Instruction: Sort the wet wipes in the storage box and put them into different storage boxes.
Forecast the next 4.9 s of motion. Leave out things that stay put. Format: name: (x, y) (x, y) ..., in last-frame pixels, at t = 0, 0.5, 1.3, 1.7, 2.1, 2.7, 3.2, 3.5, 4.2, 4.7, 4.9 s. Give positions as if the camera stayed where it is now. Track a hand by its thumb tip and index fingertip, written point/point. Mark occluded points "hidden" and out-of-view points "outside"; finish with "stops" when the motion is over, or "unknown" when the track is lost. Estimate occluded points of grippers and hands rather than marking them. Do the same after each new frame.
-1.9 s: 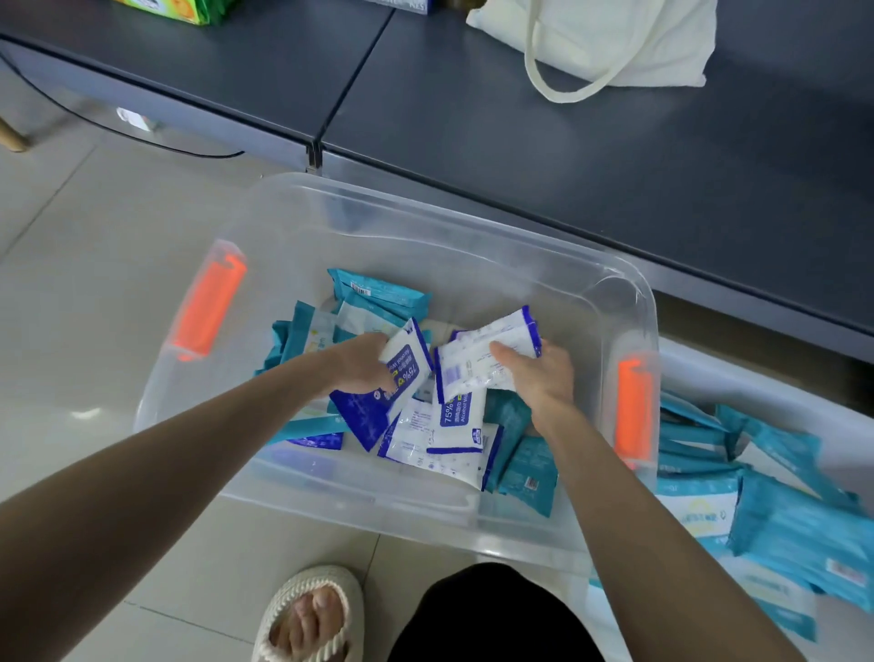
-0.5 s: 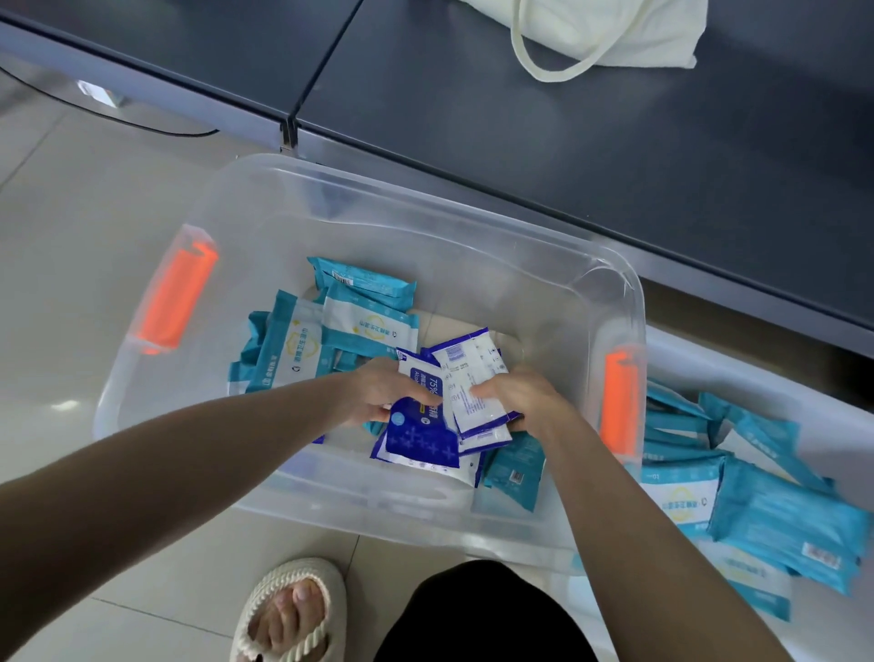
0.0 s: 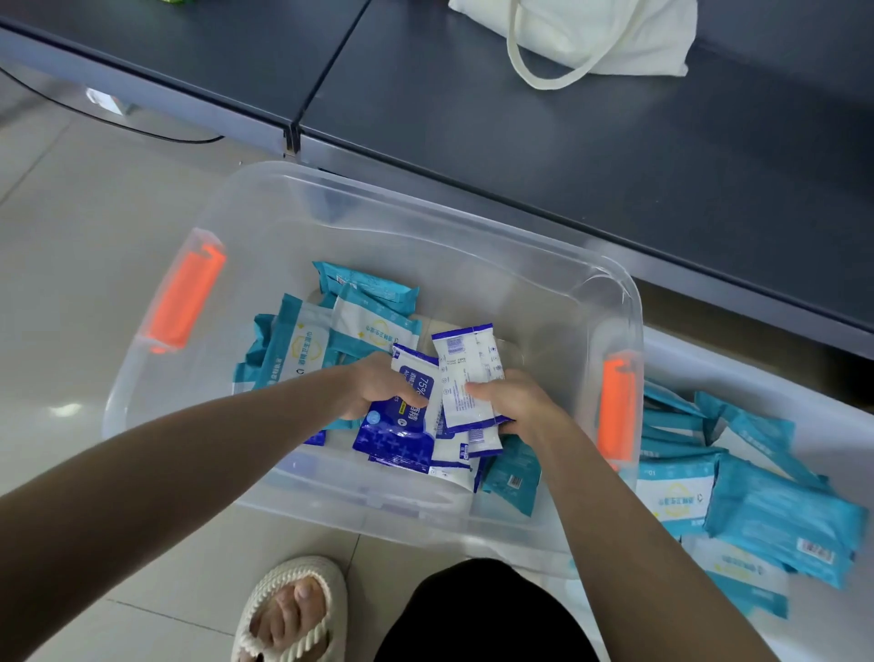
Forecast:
bunch of blue and white wipe packs: (402, 412) (402, 401) (382, 340) (501, 284) hidden hidden hidden outside outside stops
bunch of white and blue wipe packs: (470, 379) (459, 382) (474, 338) (799, 306) hidden hidden hidden outside outside outside outside
left hand: (426, 409)/(429, 389) (423, 389)/(410, 374) (408, 306)/(413, 307) (684, 82)/(606, 164) unknown
right hand: (461, 388)/(466, 385) (449, 371)/(459, 384) (476, 306)/(459, 311) outside/(763, 191) unknown

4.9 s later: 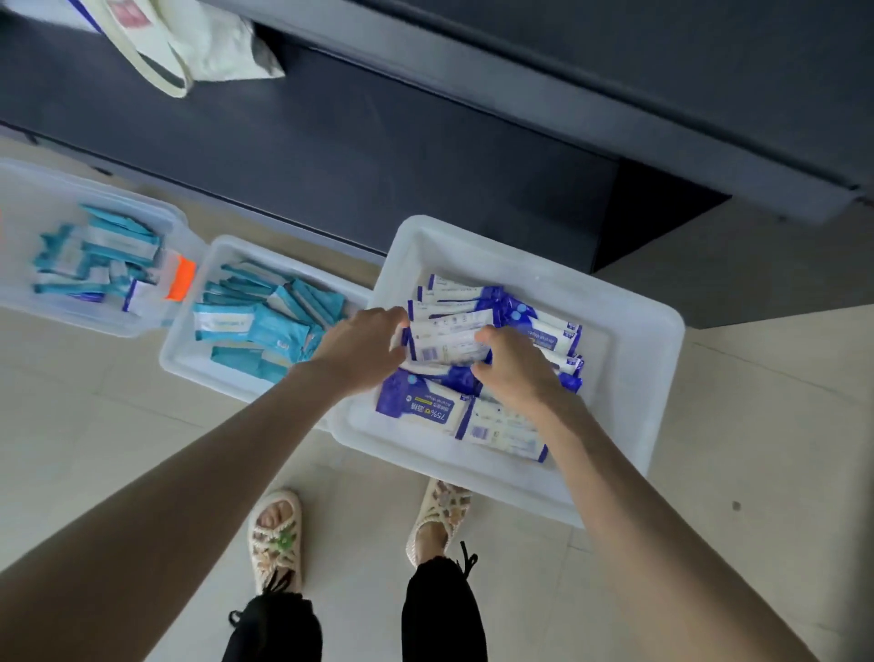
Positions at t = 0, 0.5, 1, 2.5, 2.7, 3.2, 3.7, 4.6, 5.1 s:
blue and white wipe pack: (87, 295) (87, 295) (87, 295) (89, 275) (96, 278) (94, 279) (77, 266) outside outside
white and blue wipe pack: (142, 299) (142, 299) (142, 299) (151, 286) (146, 279) (128, 275) (121, 262) outside outside
left hand: (405, 339)/(407, 315) outside/(1, 318) outside (102, 287)/(97, 242) (107, 285)/(82, 245) (95, 274)/(81, 262) (71, 252)/(73, 248) outside outside
right hand: (480, 358)/(478, 334) (103, 331)/(132, 298) outside/(1, 281) (148, 275)/(157, 273) (150, 266)/(161, 266) (134, 272)/(142, 269) (135, 255)/(146, 254) (32, 239)/(50, 227) outside

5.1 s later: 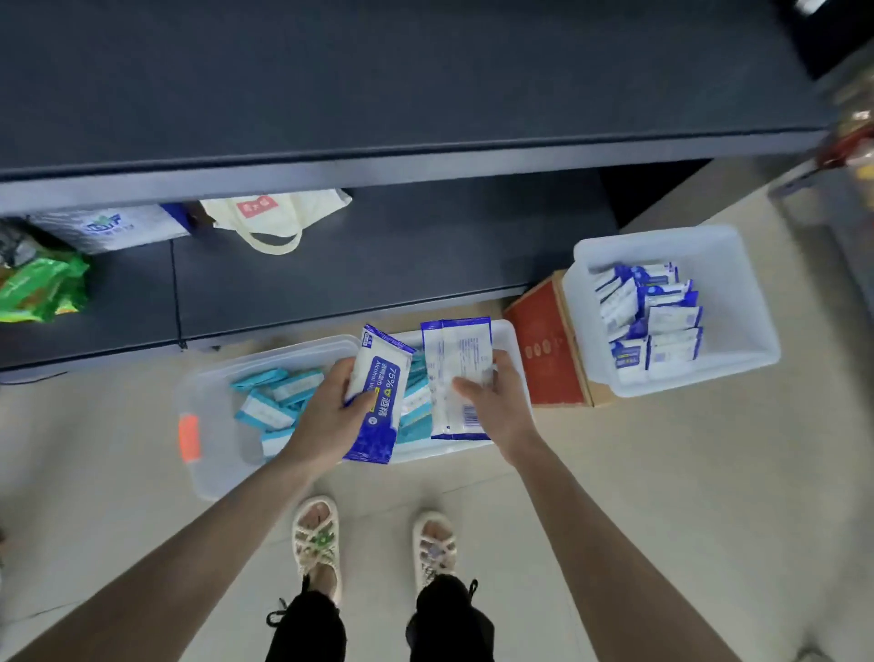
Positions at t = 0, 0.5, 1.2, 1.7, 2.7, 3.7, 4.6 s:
blue and white wipe pack: (378, 396) (632, 351) (662, 294) (627, 295) hidden hidden hidden
white and blue wipe pack: (459, 379) (733, 342) (725, 279) (679, 271) (710, 271) hidden hidden
left hand: (371, 390)/(372, 372) (632, 340)/(613, 324) (656, 288)/(647, 277) (623, 293)/(613, 275) (586, 291)/(568, 267) (286, 445)/(273, 437) (285, 439)/(275, 430)
right hand: (456, 381)/(468, 358) (702, 348)/(707, 329) (715, 289)/(706, 279) (664, 275)/(650, 260) (619, 277)/(605, 259) (322, 425)/(324, 409) (312, 421)/(308, 396)

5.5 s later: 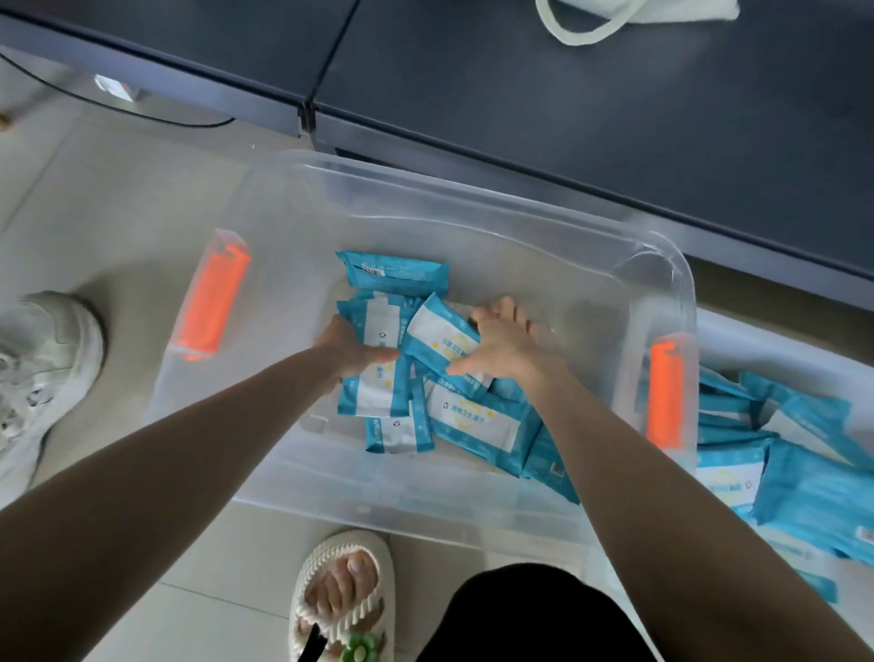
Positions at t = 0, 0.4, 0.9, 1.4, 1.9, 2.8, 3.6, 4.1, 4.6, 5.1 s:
bunch of teal wipe packs: (374, 358) (375, 343) (703, 272) (791, 419) (700, 500) (740, 519) stops
teal wipe pack: (448, 344) (467, 336) (840, 282) outside (857, 556) hidden hidden hidden hidden hidden
teal wipe pack: (399, 426) (399, 426) (399, 426) (399, 426) (399, 426) (399, 426) (399, 426) (387, 401) (401, 369) (404, 340)
bunch of teal wipe packs: (475, 420) (475, 420) (475, 420) (475, 420) (475, 420) (475, 420) (468, 429) (506, 405) (482, 373) (478, 369)
left hand: (403, 355)/(363, 333) (376, 332)/(355, 315) (689, 261)/(686, 208) (793, 403)/(801, 384) (699, 495)/(721, 437) (623, 306)/(604, 273) (414, 332)/(359, 292) (404, 395)/(380, 373) (409, 381)/(391, 348) (406, 356)/(394, 299)
right hand: (448, 367)/(471, 320) (462, 349)/(476, 330) (829, 264)/(788, 243) outside (824, 542)/(781, 464) (694, 331)/(690, 298) (448, 426)/(459, 388) (498, 387)/(517, 381) (473, 364)/(482, 353) (464, 362)/(472, 357)

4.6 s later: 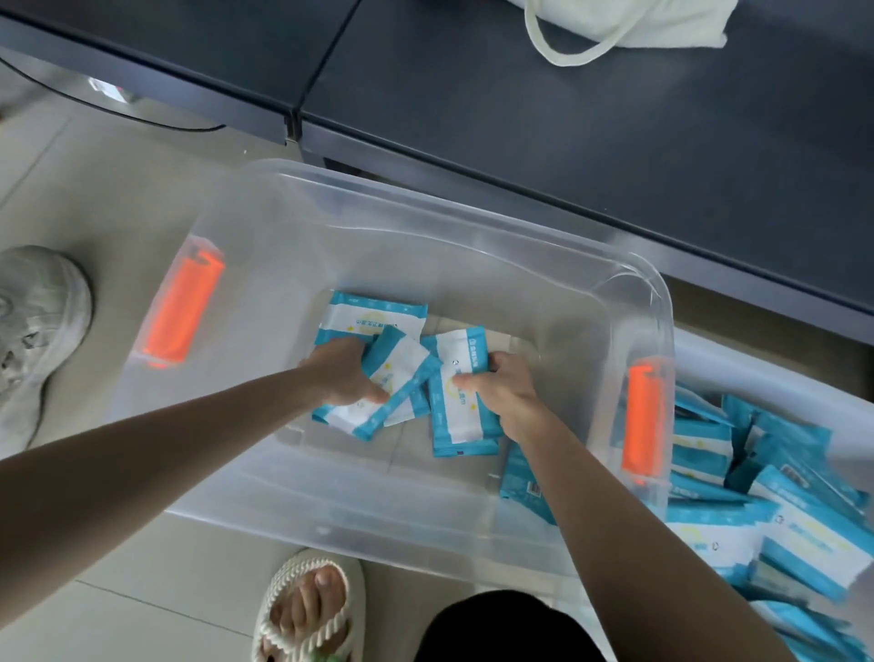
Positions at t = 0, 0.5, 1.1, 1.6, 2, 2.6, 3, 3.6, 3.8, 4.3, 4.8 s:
teal wipe pack: (380, 382) (384, 352) (395, 362) (701, 280) (832, 444) (719, 467) stops
bunch of teal wipe packs: (462, 389) (457, 384) (481, 384) (794, 334) outside (845, 532) (836, 498) stops
bunch of teal wipe packs: hidden hidden hidden (398, 404) (398, 404) (398, 404) (398, 404) (373, 380) (377, 379) (387, 374) (423, 330)
teal wipe pack with barcode: (526, 482) (526, 482) (526, 482) (526, 482) (526, 482) (526, 482) (526, 482) (526, 482) (529, 484) (464, 378) (497, 337)
left hand: (387, 394)/(371, 360) (386, 368)/(377, 310) (409, 369)/(389, 340) (693, 278)/(676, 231) (828, 448)/(838, 396) (716, 459)/(719, 423) (733, 318)/(729, 297) (392, 377)/(359, 323) (410, 368)/(354, 328) (403, 373)/(347, 348) (451, 333)/(464, 304)
right hand: (453, 379)/(463, 368) (444, 376)/(453, 372) (471, 376)/(478, 360) (760, 322)/(770, 291) outside (810, 491)/(804, 415) (787, 378)/(772, 326) (485, 448)/(499, 409) (516, 485)/(517, 452) (459, 377)/(464, 369) (494, 345)/(486, 330)

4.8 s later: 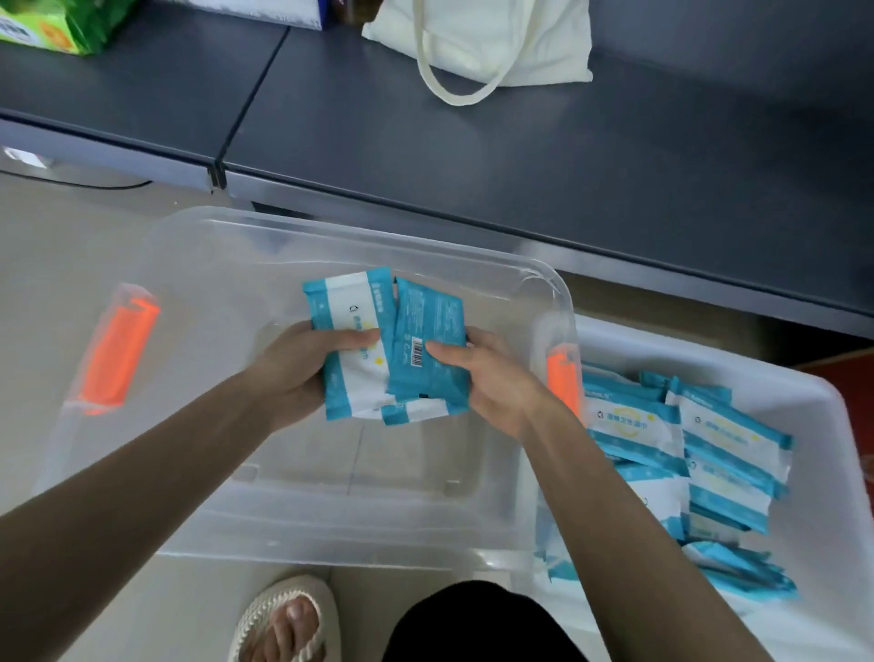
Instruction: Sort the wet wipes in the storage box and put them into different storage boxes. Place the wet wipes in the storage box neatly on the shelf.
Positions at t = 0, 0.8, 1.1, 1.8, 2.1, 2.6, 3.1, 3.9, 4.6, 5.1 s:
bunch of teal wipe packs: (355, 344) (679, 411) (642, 451) (628, 471) (631, 500) (631, 500) (631, 500) (631, 500) hidden hidden
teal wipe pack with barcode: (429, 344) (753, 470) (754, 489) (722, 512) (725, 518) (725, 518) (725, 518) (725, 518) hidden hidden
teal wipe pack: hidden hidden hidden hidden (645, 423) (637, 435) (764, 338) hidden hidden hidden
teal wipe pack: hidden hidden hidden (717, 416) (701, 409) (718, 417) outside hidden hidden hidden
left hand: (381, 343)/(393, 318) (689, 401)/(701, 365) (649, 435)/(660, 416) (637, 478)/(664, 429) (654, 446)/(648, 403) (646, 442)/(650, 410) (797, 309)/(770, 300) unknown
right hand: (425, 350)/(419, 339) (756, 467)/(745, 420) (762, 478)/(749, 414) (695, 500)/(694, 410) (709, 431)/(710, 394) (728, 434)/(716, 401) outside unknown

